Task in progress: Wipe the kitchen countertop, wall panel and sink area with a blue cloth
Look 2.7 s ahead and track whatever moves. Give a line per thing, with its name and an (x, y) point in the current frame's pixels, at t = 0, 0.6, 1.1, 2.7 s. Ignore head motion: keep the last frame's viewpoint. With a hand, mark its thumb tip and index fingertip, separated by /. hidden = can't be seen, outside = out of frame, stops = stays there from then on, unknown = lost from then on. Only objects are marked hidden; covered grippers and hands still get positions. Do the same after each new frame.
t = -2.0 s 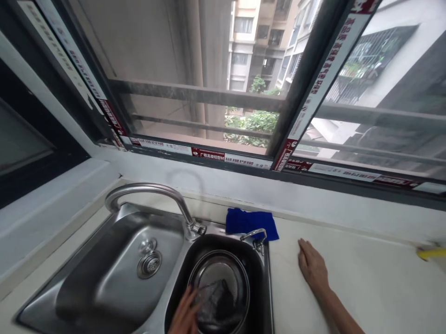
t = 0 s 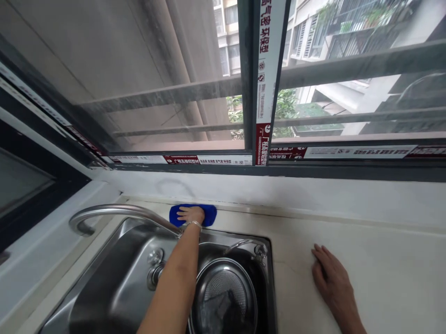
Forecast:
blue cloth: (193, 215) (200, 218) (237, 224) hidden
left hand: (193, 208)/(185, 206) (201, 213)/(196, 209) (236, 222)/(232, 214) unknown

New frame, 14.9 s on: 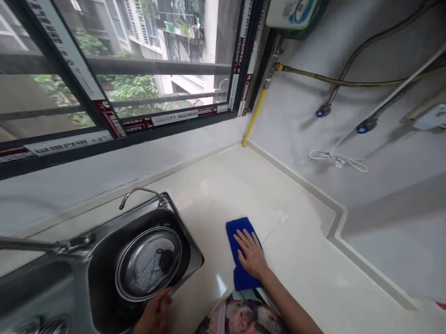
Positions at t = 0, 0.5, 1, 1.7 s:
blue cloth: (245, 252) outside (331, 304) (288, 207)
left hand: (163, 302)/(168, 292) (196, 211)/(191, 202) (203, 205)/(191, 198) (204, 203)/(191, 199)
right hand: (242, 251)/(234, 235) (342, 333)/(349, 314) (328, 288)/(343, 284) (285, 201)/(291, 196)

